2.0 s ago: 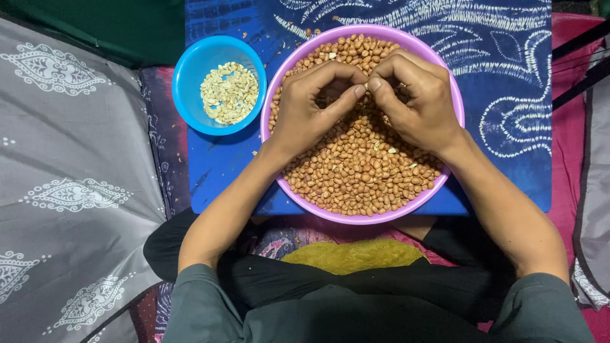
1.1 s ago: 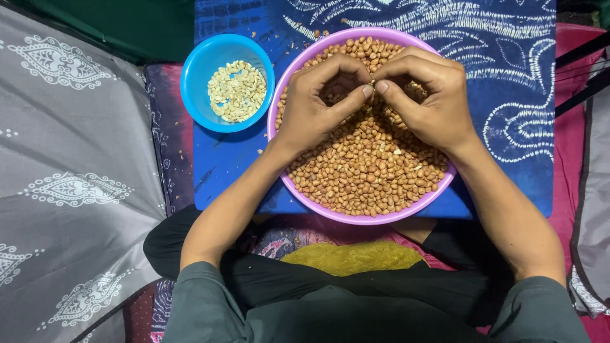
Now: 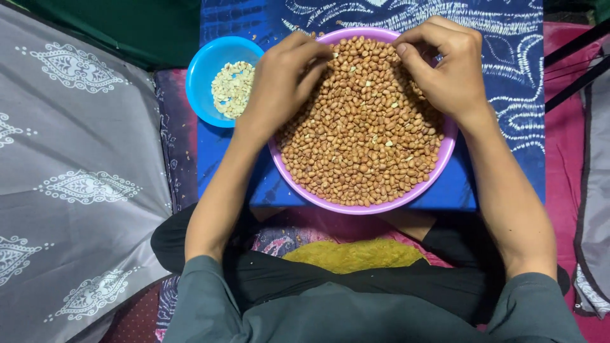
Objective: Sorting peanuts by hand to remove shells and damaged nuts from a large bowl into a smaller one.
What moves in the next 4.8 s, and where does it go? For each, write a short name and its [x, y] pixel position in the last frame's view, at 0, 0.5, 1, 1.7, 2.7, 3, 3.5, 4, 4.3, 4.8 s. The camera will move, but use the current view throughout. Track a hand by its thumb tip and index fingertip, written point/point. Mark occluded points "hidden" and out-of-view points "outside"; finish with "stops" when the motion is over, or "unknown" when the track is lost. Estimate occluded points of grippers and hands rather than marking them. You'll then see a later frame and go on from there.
left hand: [325, 65]/[327, 53] [334, 55]/[336, 49] [332, 35]/[333, 25] [342, 60]/[344, 44] [352, 54]/[343, 46] [272, 34]/[270, 28] [334, 61]/[336, 47] [354, 65]/[362, 66] [349, 69]/[367, 72] [347, 91]/[379, 83]
right hand: [403, 47]/[398, 44] [400, 43]/[396, 40] [396, 51]/[389, 45] [375, 90]/[376, 83] [399, 60]/[391, 55] [406, 91]/[395, 82] [404, 109]/[395, 92] [403, 100]/[393, 93] [416, 81]/[398, 83] [425, 54]/[405, 52]

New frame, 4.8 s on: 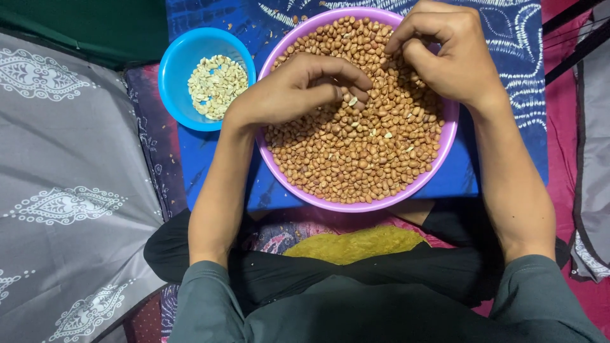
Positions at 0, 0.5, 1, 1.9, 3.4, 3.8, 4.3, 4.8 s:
pale peanut piece: [353, 101] [352, 94] [345, 85] hidden hidden hidden hidden hidden
pale peanut piece: hidden hidden hidden hidden hidden hidden [320, 71] [336, 74]
left hand: [333, 94]/[367, 85] [353, 108]/[365, 80] [349, 92]/[361, 73] [210, 104]/[211, 88] [297, 89]/[299, 74] [306, 78]/[306, 75] [320, 77]/[317, 66] [336, 83]/[335, 70]
right hand: [413, 49]/[392, 48] [397, 61]/[382, 64] [391, 145]/[390, 131] [376, 95]/[373, 88] [365, 102]/[361, 93] [367, 83]/[364, 77] [373, 68]/[371, 58] [368, 73]/[364, 59]

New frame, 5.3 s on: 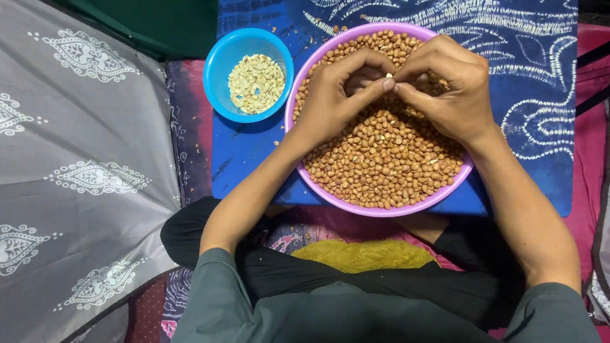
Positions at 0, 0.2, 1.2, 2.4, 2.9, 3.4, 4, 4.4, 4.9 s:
left hand: [390, 88]/[394, 74] [385, 82]/[389, 63] [371, 202]/[383, 145] [365, 100]/[382, 70] [369, 107]/[379, 66] [348, 87]/[371, 67] [346, 89]/[367, 69] [339, 81]/[368, 68] [332, 73]/[366, 67]
right hand: [397, 88]/[400, 80] [396, 85]/[397, 76] [418, 61]/[420, 56] [413, 70]/[414, 68] [419, 184]/[413, 185] [375, 153]/[353, 140] [409, 105]/[402, 79] [392, 94]/[372, 91] [365, 104]/[340, 97]

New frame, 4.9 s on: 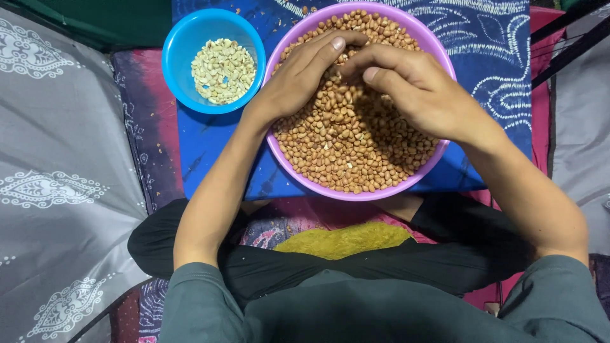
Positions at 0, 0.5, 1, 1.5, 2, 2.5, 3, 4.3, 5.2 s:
left hand: [335, 45]/[362, 39] [357, 76]/[367, 42] [344, 73]/[362, 31] [344, 66]/[357, 48] [351, 67]/[355, 59] [353, 70]/[357, 60] [354, 78]/[360, 64] [366, 74]/[370, 64] [365, 74]/[356, 63]
right hand: [375, 77]/[345, 72] [432, 63]/[413, 56] [382, 60]/[378, 47] [384, 61]/[382, 46] [384, 63]/[382, 55] [383, 67]/[381, 55] [384, 71]/[385, 62] [397, 62]/[385, 55] [389, 112]/[387, 102]

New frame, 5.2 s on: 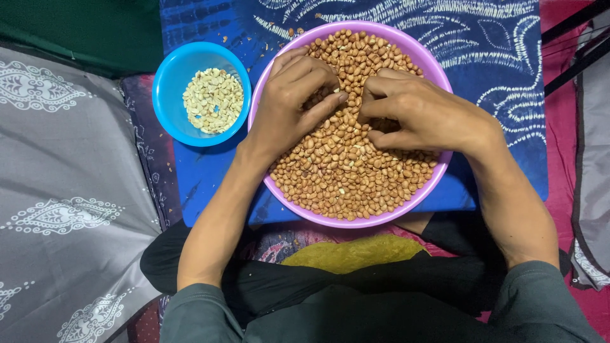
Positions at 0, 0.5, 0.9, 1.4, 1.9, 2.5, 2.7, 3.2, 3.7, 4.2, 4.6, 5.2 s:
pale peanut piece: hidden [363, 120] [356, 85] hidden hidden hidden hidden hidden hidden hidden hidden hidden
left hand: [344, 99]/[334, 89] [344, 97]/[341, 82] [346, 98]/[346, 88] [344, 95]/[346, 83] [336, 95]/[336, 85] [259, 72]/[257, 60] [198, 93]/[190, 77] [289, 103]/[288, 89] [353, 92]/[353, 79] [347, 97]/[347, 87] [262, 56]/[255, 49] [298, 74]/[299, 60]
right hand: [375, 136]/[373, 126] [370, 126]/[364, 120] [362, 88]/[356, 76] [351, 89]/[347, 76] [362, 93]/[355, 81] [363, 89]/[364, 84] [364, 89]/[364, 81] [367, 76]/[365, 69] [360, 82]/[361, 72] [358, 97]/[358, 85] [354, 102]/[348, 96] [362, 83]/[357, 77]

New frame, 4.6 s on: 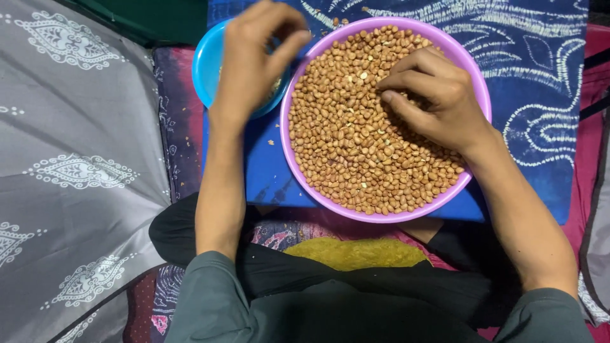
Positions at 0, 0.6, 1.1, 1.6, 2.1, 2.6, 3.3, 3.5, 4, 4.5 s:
small blue bowl: [240, 69] [240, 69] [240, 69] [240, 69] [238, 73] [236, 47] stops
left hand: [307, 39]/[302, 31] [338, 61]/[341, 48] [359, 86]/[365, 75] [239, 73]/[239, 65] [248, 95]/[251, 63] [248, 61]/[247, 38] [374, 153]/[386, 99] [371, 133]/[384, 94] [342, 96]/[354, 76] [343, 92]/[353, 75]
right hand: [387, 97]/[382, 91] [397, 80]/[394, 73] [397, 81]/[394, 75] [398, 82]/[394, 76] [396, 78]/[393, 70] [396, 75]/[393, 67] [420, 79]/[415, 71] [406, 88]/[395, 85] [394, 112]/[369, 101] [370, 126]/[369, 115]

